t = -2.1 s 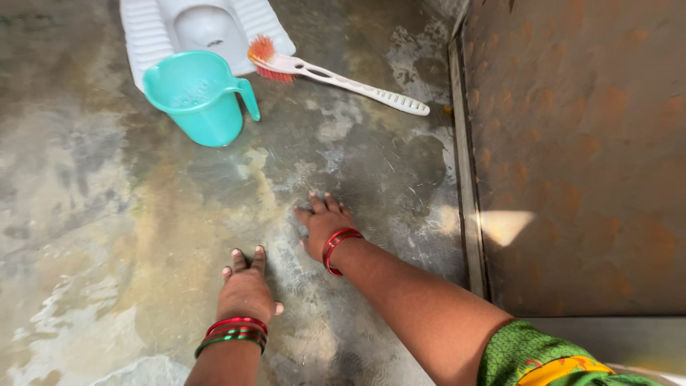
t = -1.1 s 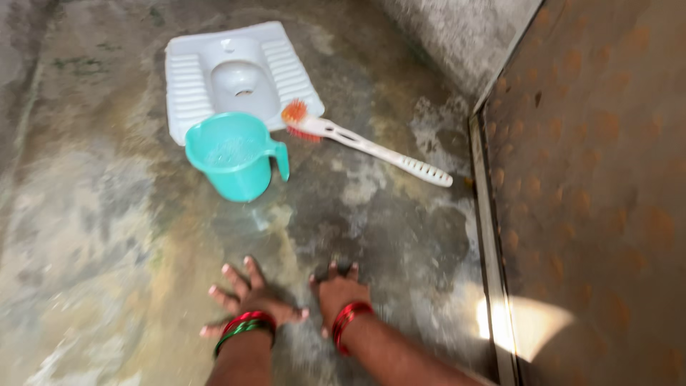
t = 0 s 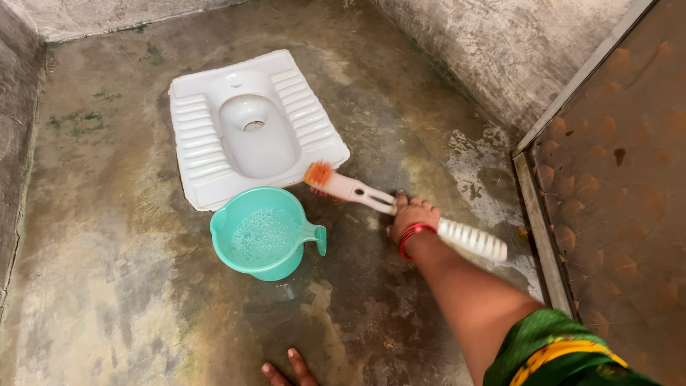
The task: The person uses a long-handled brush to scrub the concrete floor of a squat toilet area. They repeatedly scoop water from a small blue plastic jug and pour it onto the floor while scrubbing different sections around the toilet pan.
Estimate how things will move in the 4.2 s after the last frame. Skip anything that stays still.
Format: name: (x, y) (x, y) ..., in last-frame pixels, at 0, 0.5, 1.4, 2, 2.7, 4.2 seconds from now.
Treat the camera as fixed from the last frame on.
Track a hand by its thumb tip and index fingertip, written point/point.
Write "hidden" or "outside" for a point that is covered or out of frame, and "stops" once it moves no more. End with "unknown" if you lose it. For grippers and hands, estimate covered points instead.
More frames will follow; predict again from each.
turquoise plastic jug: (263, 234) (249, 229) (346, 339) outside outside outside
long white brush with orange bristles: (397, 207) (296, 195) (394, 309) outside outside (387, 380)
right hand: (391, 223)/(402, 198) (274, 223)/(315, 197) (379, 326)/(388, 332) outside outside (368, 385)/(367, 346)

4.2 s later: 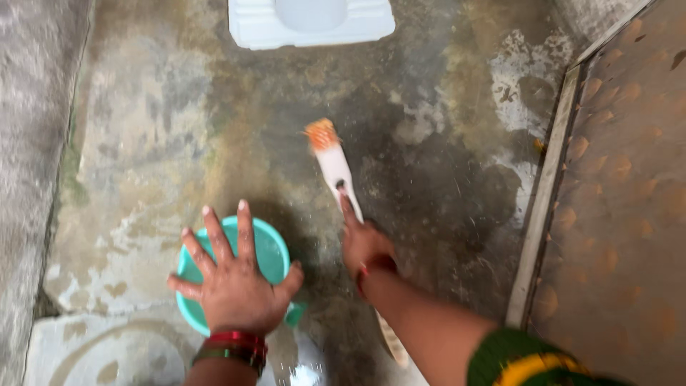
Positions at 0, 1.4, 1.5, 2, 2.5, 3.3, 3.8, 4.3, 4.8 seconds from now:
long white brush with orange bristles: (354, 220) (298, 202) (301, 195) (305, 191) (365, 189) (361, 171) (336, 188) (317, 230) (324, 189)
left hand: (297, 269)/(242, 199) (250, 231)/(270, 152) (249, 220)/(263, 145) (258, 196)/(253, 138) (254, 196)/(249, 138) (255, 200)/(246, 137) (242, 171)/(240, 161) (280, 137)/(299, 141) (259, 190)/(241, 126)
right hand: (339, 229)/(348, 205) (298, 210)/(304, 194) (303, 206)/(307, 192) (314, 223)/(303, 182) (359, 211)/(365, 188) (355, 190)/(362, 170) (338, 212)/(337, 196) (329, 252)/(326, 231) (327, 214)/(326, 202)

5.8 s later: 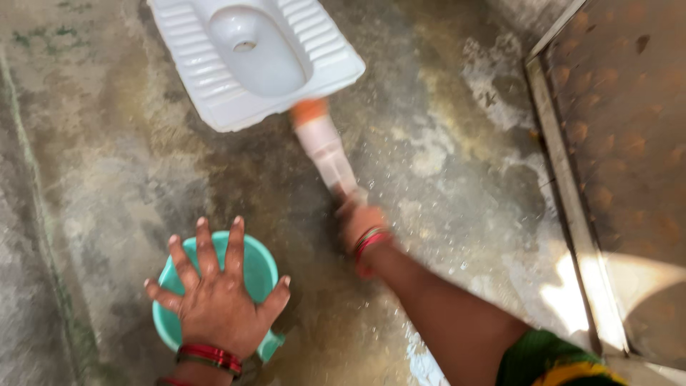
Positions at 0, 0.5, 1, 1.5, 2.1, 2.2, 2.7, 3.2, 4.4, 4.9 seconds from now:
long white brush with orange bristles: (343, 188) (310, 210) (365, 205) (365, 200) (448, 164) (383, 177) (411, 159) (444, 139) (411, 214) (387, 220)
left hand: (286, 284)/(236, 220) (288, 291)/(238, 224) (287, 288)/(239, 224) (289, 285)/(240, 222) (285, 284)/(236, 224) (284, 284)/(236, 230) (283, 290)/(237, 230) (286, 288)/(239, 236) (243, 259)/(239, 259) (269, 181)/(276, 170)
right hand: (349, 220)/(350, 208) (329, 227)/(322, 217) (365, 235)/(365, 195) (396, 284)/(406, 237) (440, 216)/(442, 198) (418, 239)/(410, 215) (446, 224)/(438, 188) (447, 208)/(454, 172) (437, 289)/(434, 270) (412, 291)/(409, 288)

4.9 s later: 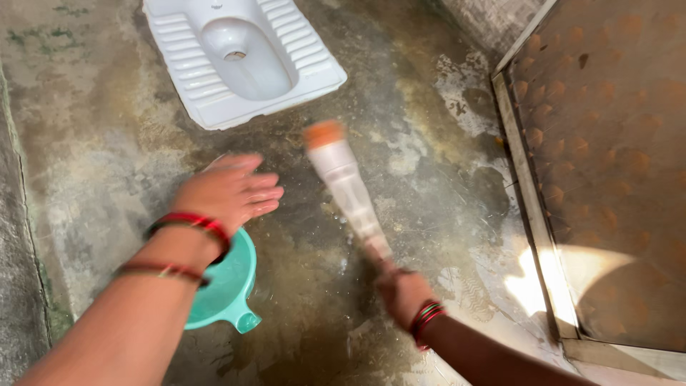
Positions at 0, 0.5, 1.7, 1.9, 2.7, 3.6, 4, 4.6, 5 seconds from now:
long white brush with orange bristles: (359, 214) (298, 217) (437, 170) (410, 179) (472, 126) (491, 145) (493, 94) (369, 139) (339, 184)
left hand: (245, 171)/(253, 163) (268, 247)/(260, 207) (268, 256)/(213, 193) (266, 262)/(208, 197) (258, 265)/(203, 202) (251, 268)/(204, 210) (248, 270)/(201, 214) (249, 271)/(197, 212) (257, 270)/(204, 207)
right hand: (382, 280)/(379, 279) (341, 276)/(327, 256) (427, 231)/(436, 196) (430, 240)/(431, 227) (470, 169)/(497, 151) (482, 199)/(497, 176) (494, 129)/(501, 111) (390, 201)/(396, 171) (381, 247)/(381, 214)

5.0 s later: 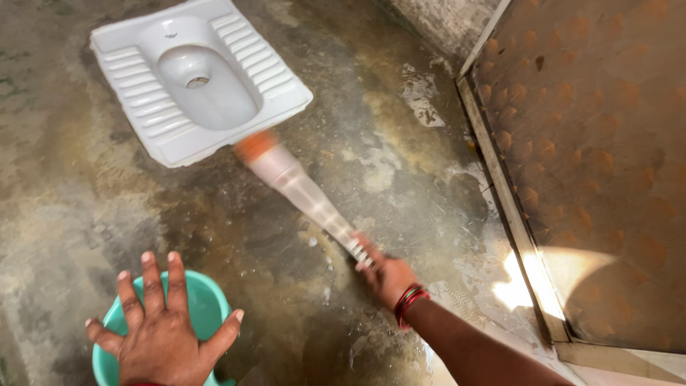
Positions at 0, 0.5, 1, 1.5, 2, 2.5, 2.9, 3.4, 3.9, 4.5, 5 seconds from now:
long white brush with orange bristles: (314, 204) (372, 181) (422, 164) (352, 202) (303, 247) (273, 270) (256, 284) (310, 212) (333, 195) (300, 189) (330, 157)
left hand: (236, 311)/(170, 251) (238, 311)/(173, 252) (236, 309)/(171, 250) (229, 298)/(178, 260) (190, 290)/(197, 299) (253, 223)/(251, 199) (234, 299)/(185, 255) (239, 320)/(176, 258) (240, 315)/(178, 257) (242, 331)/(202, 251) (235, 333)/(198, 262)
right hand: (364, 265)/(361, 230) (384, 250)/(392, 219) (407, 224)/(418, 208) (383, 275)/(384, 237) (369, 307)/(364, 271) (339, 320)/(328, 278) (333, 339)/(318, 297) (344, 282)/(351, 245) (347, 274)/(349, 238) (338, 252)/(328, 217) (369, 195)/(350, 166)

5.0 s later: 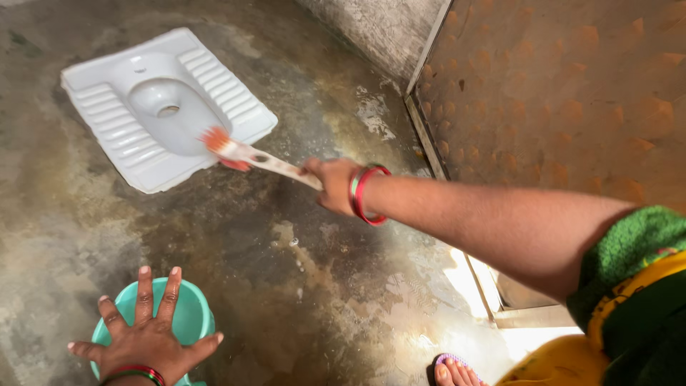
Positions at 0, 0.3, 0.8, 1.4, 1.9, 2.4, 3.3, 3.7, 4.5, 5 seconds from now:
turquoise plastic jug: (153, 332) (143, 342) (150, 347) (161, 344) (165, 345) (157, 344) (264, 259) (274, 247) (274, 249) (269, 258)
long white brush with orange bristles: (285, 169) (316, 183) (340, 151) (254, 204) (211, 234) (280, 163) (345, 153) (370, 146) (399, 126) (396, 116)
left hand: (215, 338)/(175, 277) (197, 362)/(157, 288) (206, 337)/(127, 296) (220, 330)/(139, 295) (222, 321)/(143, 293) (213, 325)/(131, 303) (304, 277)/(259, 224) (310, 254)/(268, 213) (310, 256)/(267, 216) (309, 258)/(263, 222)
right hand: (323, 199)/(305, 175) (341, 217)/(338, 196) (353, 192)/(353, 162) (290, 225)/(267, 210) (267, 253)/(236, 247) (318, 197)/(297, 175) (374, 198)/(362, 170) (392, 191)/(385, 162) (405, 170)/(405, 141) (398, 159)/(405, 140)

